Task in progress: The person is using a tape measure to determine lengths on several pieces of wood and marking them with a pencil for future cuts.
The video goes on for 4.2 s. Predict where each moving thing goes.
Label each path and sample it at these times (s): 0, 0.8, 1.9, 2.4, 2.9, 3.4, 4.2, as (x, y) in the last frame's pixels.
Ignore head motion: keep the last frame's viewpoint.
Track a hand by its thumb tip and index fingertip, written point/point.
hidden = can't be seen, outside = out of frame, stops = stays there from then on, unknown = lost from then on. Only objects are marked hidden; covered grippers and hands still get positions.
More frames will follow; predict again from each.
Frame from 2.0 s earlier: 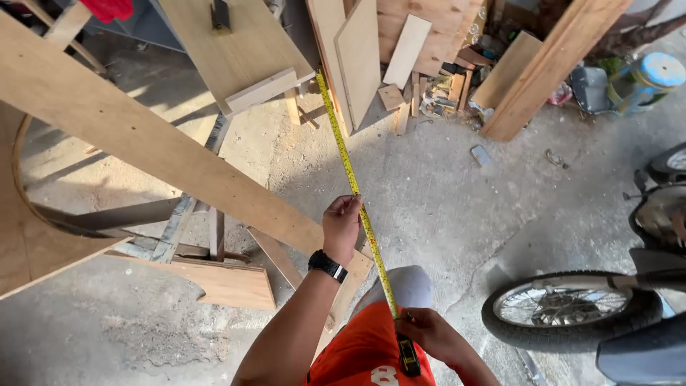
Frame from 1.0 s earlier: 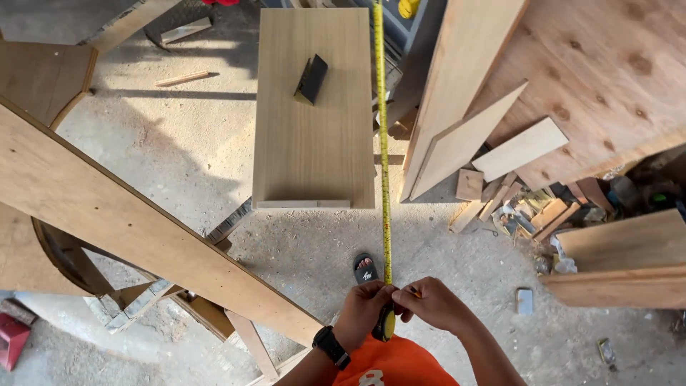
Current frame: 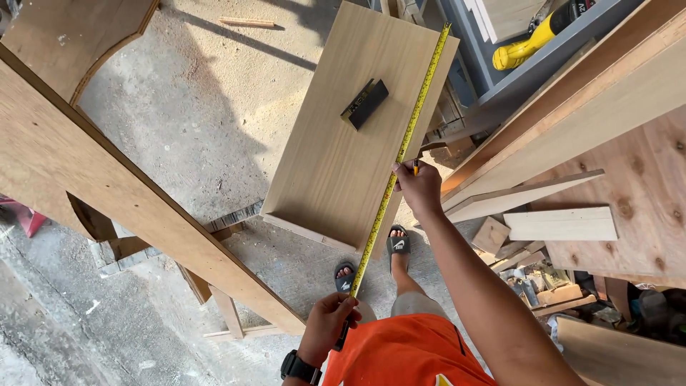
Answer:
yellow and black tape measure: (391, 186) (388, 189) (386, 121) (386, 93) (404, 90) (373, 93) (362, 67)
orange pencil: (416, 168) (415, 165) (434, 157) (434, 188) (419, 191) (386, 189) (376, 186)
left hand: (352, 299)/(359, 308) (352, 292)/(360, 300) (393, 267)/(401, 276) (416, 218)/(429, 220) (412, 215)/(421, 220) (378, 220)/(389, 221) (365, 215)/(373, 217)
right hand: (395, 165)/(397, 179) (393, 162)/(396, 171) (426, 118)/(409, 130) (426, 144)/(400, 166) (428, 145)/(392, 170) (456, 67)/(456, 72) outside

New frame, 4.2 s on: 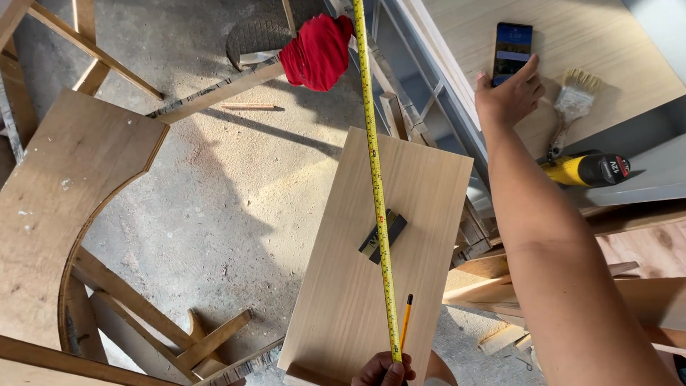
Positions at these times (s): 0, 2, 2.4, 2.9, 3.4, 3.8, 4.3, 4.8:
yellow and black tape measure: (377, 188) hidden hidden hidden (425, 188) (473, 250) (463, 303) (441, 334)
right hand: (483, 75)/(538, 56) (489, 155)/(497, 144) (485, 116)/(506, 108) (489, 102)/(509, 102) (478, 141)/(489, 135) (457, 300)/(441, 284) (454, 352)/(454, 355) (436, 339)/(434, 342)

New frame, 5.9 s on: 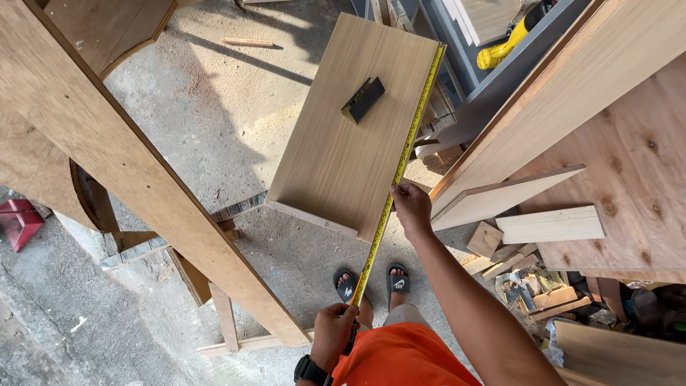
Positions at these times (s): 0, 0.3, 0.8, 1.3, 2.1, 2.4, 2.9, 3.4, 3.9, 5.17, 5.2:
right hand: (392, 188)/(390, 192) (390, 190)/(395, 196) (388, 202)/(394, 202) (388, 215)/(392, 210) (384, 249)/(387, 245) (389, 244)/(388, 242) (391, 222)/(394, 204) (382, 218)/(388, 197) (378, 220)/(384, 198) stops

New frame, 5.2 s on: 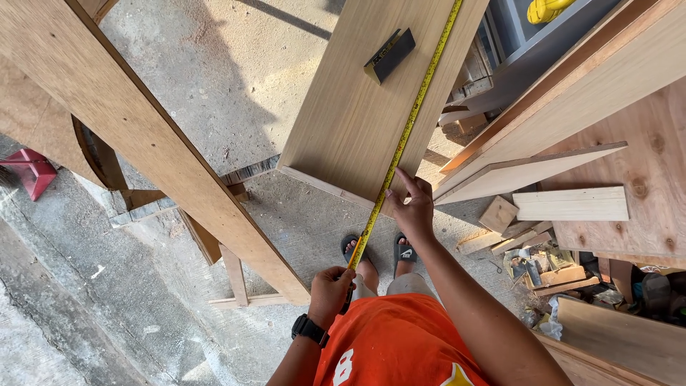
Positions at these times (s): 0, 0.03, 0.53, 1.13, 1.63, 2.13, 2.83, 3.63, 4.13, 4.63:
yellow and black tape measure: (400, 152) (400, 152) (399, 151) (397, 157) (396, 159) (396, 158) (398, 153) (427, 144) (354, 158) (213, 321)
orange pencil: (355, 251) (355, 251) (354, 251) (356, 252) (356, 253) (355, 253) (354, 254) (366, 253) (336, 310) outside
left hand: (352, 269)/(357, 277) (352, 269)/(357, 277) (352, 269)/(357, 275) (352, 269)/(357, 277) (353, 271)/(356, 275) (352, 270)/(356, 276) (351, 270)/(355, 275) (359, 275)/(364, 281) (336, 332)/(341, 330) outside
right hand: (389, 192)/(398, 168) (389, 192)/(398, 168) (388, 192)/(398, 168) (388, 192)/(398, 168) (390, 192)/(399, 167) (389, 193)/(399, 168) (388, 192)/(398, 167) (409, 192)/(422, 169) (339, 259)/(336, 261) outside

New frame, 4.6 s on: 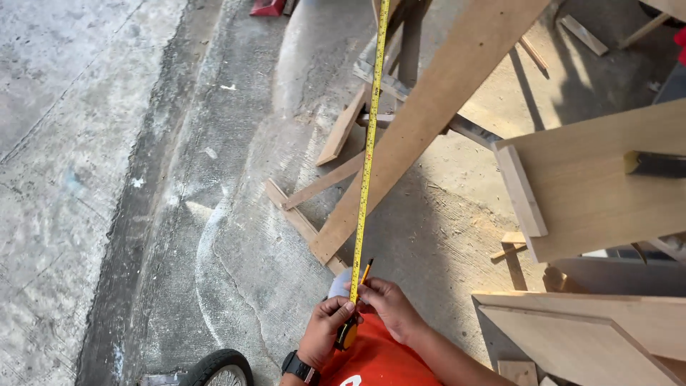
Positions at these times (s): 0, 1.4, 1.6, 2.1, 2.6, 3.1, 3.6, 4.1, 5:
yellow and black tape measure: (367, 172) (256, 48) (279, 3) outside outside outside outside outside outside
orange pencil: (364, 276) (303, 61) (344, 18) outside outside outside outside outside outside
left hand: (354, 304)/(359, 309) (190, 136)/(192, 141) (212, 73)/(212, 78) outside outside outside outside outside outside
right hand: (356, 287)/(345, 285) (293, 55)/(291, 53) (333, 14)/(335, 9) outside outside outside outside outside outside

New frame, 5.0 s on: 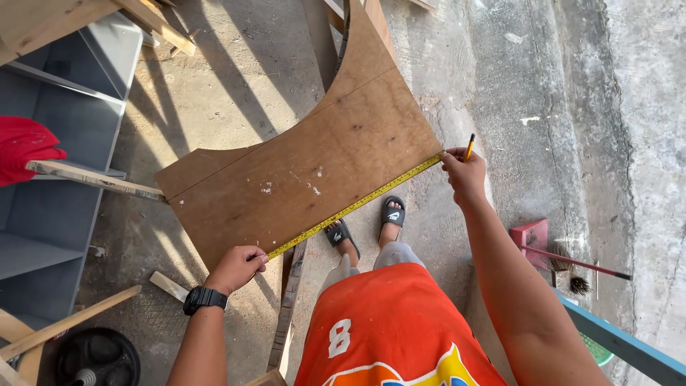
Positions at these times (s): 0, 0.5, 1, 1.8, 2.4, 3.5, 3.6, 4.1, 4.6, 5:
yellow and black tape measure: (352, 208) (352, 205) (348, 207) (349, 205) (352, 204) (320, 222) (319, 222) (324, 219) (322, 221) (319, 221)
orange pencil: (468, 149) (466, 147) (473, 155) (359, 227) (352, 224) (306, 263) (302, 266) (290, 250) (263, 244) (265, 244)
left hand: (262, 261)/(267, 262) (262, 253)/(262, 261) (267, 251)/(263, 257) (262, 249)/(261, 254) (265, 249)/(261, 251) (232, 267)/(202, 265) stops
right hand: (444, 156)/(446, 154) (443, 151)/(446, 152) (460, 141)/(438, 147) (330, 223)/(325, 223) (323, 220)/(320, 220) (281, 257)/(273, 253) (279, 260)/(269, 257) (270, 254)/(267, 247) (247, 257)/(244, 255) (249, 254)/(244, 253)

